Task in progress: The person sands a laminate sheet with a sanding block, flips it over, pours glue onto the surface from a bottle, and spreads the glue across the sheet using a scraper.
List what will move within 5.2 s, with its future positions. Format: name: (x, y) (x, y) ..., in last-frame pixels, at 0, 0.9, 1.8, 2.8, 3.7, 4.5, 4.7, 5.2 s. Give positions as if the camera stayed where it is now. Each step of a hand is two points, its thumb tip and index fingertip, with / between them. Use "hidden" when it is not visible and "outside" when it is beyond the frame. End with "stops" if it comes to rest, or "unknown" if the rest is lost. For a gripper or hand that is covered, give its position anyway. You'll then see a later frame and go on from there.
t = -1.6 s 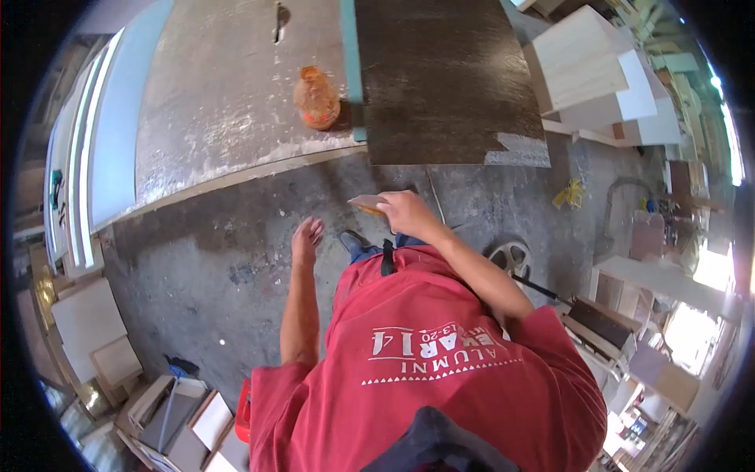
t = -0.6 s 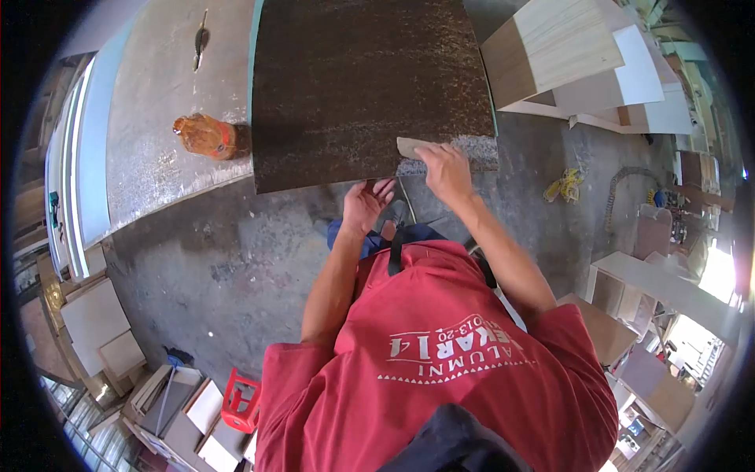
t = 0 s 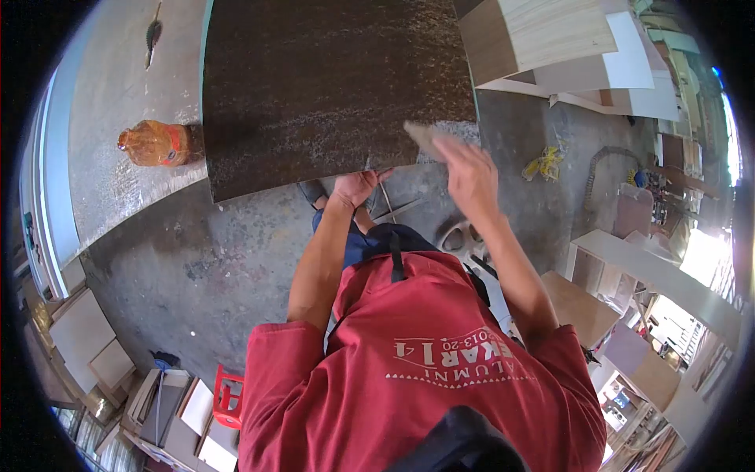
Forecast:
flat beige glue scraper: (423, 139) (427, 201) (474, 138) (450, 141) (468, 147) (371, 159) (336, 162) (369, 209)
dark brown laminate sheet: (333, 71) (333, 74) (339, 61) (332, 67) (330, 64) (323, 67) (317, 69) (317, 59)
left hand: (358, 148)/(375, 143) (388, 141)/(406, 137) (423, 131)/(438, 128) (418, 139)/(433, 138) (368, 155)/(383, 151) (296, 164)/(322, 161) (242, 174)/(269, 165) (183, 194)/(199, 185)
right hand: (445, 165)/(432, 147) (458, 206)/(443, 193) (503, 149)/(484, 139) (476, 159)/(459, 140) (474, 169)/(476, 154) (377, 179)/(380, 167) (344, 188)/(347, 173) (387, 222)/(392, 224)

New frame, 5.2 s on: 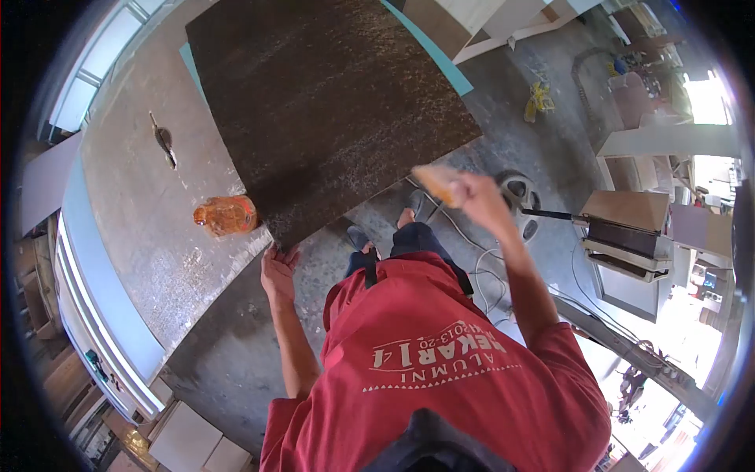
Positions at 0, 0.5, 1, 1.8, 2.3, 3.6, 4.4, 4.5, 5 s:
flat beige glue scraper: (436, 183) (402, 113) (390, 112) (350, 164) (460, 80) (326, 196) (419, 85) (435, 65) (403, 16)
dark brown laminate sheet: (328, 100) (331, 82) (323, 81) stops
left hand: (267, 251)/(278, 238) (303, 233)/(314, 227) (298, 243)/(302, 233) (286, 267)/(289, 256) (301, 251)/(299, 241) (293, 247)/(296, 235) (319, 245)/(294, 227) (324, 245)/(296, 222) (321, 240)/(293, 216)
right hand: (454, 185)/(457, 186) (418, 125)/(410, 113) (396, 116)/(400, 114) (372, 166)/(357, 169) (476, 85)/(465, 88) (334, 215)/(332, 205) (425, 78)/(426, 78) (437, 57)/(442, 57) (394, 16)/(403, 22)

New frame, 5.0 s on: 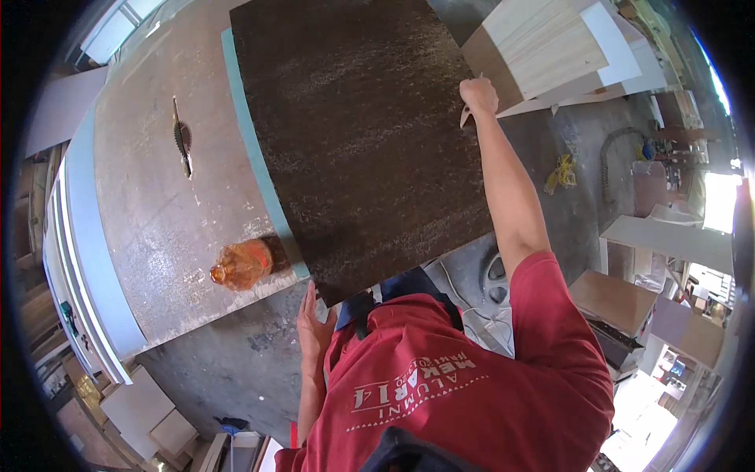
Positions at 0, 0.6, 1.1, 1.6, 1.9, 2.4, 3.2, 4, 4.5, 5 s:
flat beige glue scraper: (475, 85) (330, 75) (277, 186) (311, 247) (336, 283) (427, 254) (526, 199) (469, 132) (455, 56) (289, 160)
left hand: (333, 309)/(310, 281) (332, 306)/(310, 283) (331, 307)/(317, 291) (334, 303)/(325, 288) (318, 297)/(324, 284) (309, 302)/(318, 287) (312, 289)/(311, 273) (316, 286)/(304, 270) (328, 291)/(310, 275) (276, 293)/(240, 290)
right hand: (467, 83)/(472, 90) (340, 84)/(339, 81) (297, 180)/(271, 187) (330, 249)/(314, 250) (356, 287)/(340, 289) (449, 263)/(427, 267) (521, 209)/(524, 204) (470, 141)/(471, 144) (449, 67)/(451, 54) (299, 166)/(305, 167)

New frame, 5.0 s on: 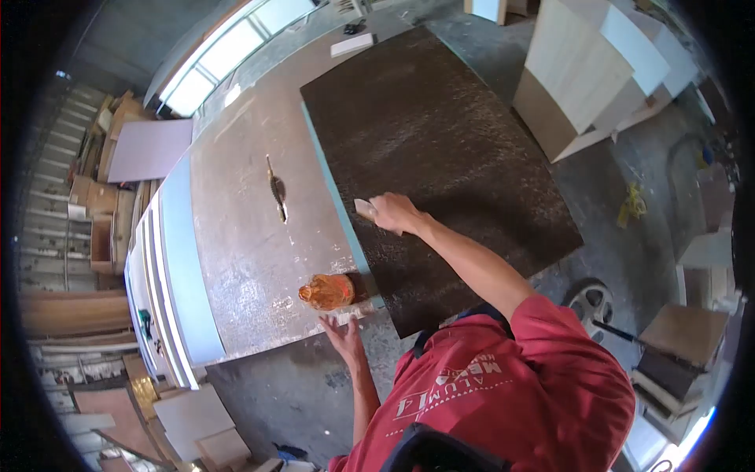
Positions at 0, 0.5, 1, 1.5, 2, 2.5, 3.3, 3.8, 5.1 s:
flat beige glue scraper: (367, 209) (530, 299) (527, 331) (529, 351) (532, 353) (509, 360) (512, 275) (536, 239) (424, 348)
orange plastic glue bottle: (327, 291) (325, 285) (322, 348) (456, 413) (507, 398) (471, 399) (316, 301) (297, 313) (298, 313)
left hand: (353, 318)/(322, 314) (333, 286)/(293, 281) (317, 352)/(291, 304) (488, 417)/(473, 380) (535, 402)/(514, 367) (499, 409)/(484, 366) (330, 311)/(298, 279) (304, 316)/(274, 309) (302, 345)/(275, 339)
right hand: (375, 213)/(380, 215) (544, 305)/(538, 290) (535, 335)/(529, 323) (536, 358)/(526, 349) (540, 358)/(529, 352) (517, 367)/(505, 359) (521, 287)/(523, 280) (538, 253)/(540, 247) (440, 349)/(432, 344)

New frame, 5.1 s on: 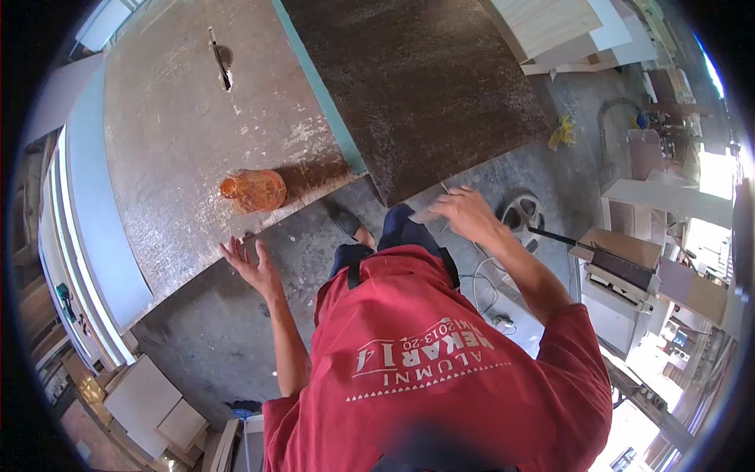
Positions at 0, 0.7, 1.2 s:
flat beige glue scraper: (427, 212) (476, 40) (481, 33)
left hand: (259, 241)/(219, 243) (262, 274)/(235, 276) (308, 301)/(294, 302)
right hand: (447, 212)/(436, 206) (484, 51)/(479, 45) (489, 38)/(490, 40)

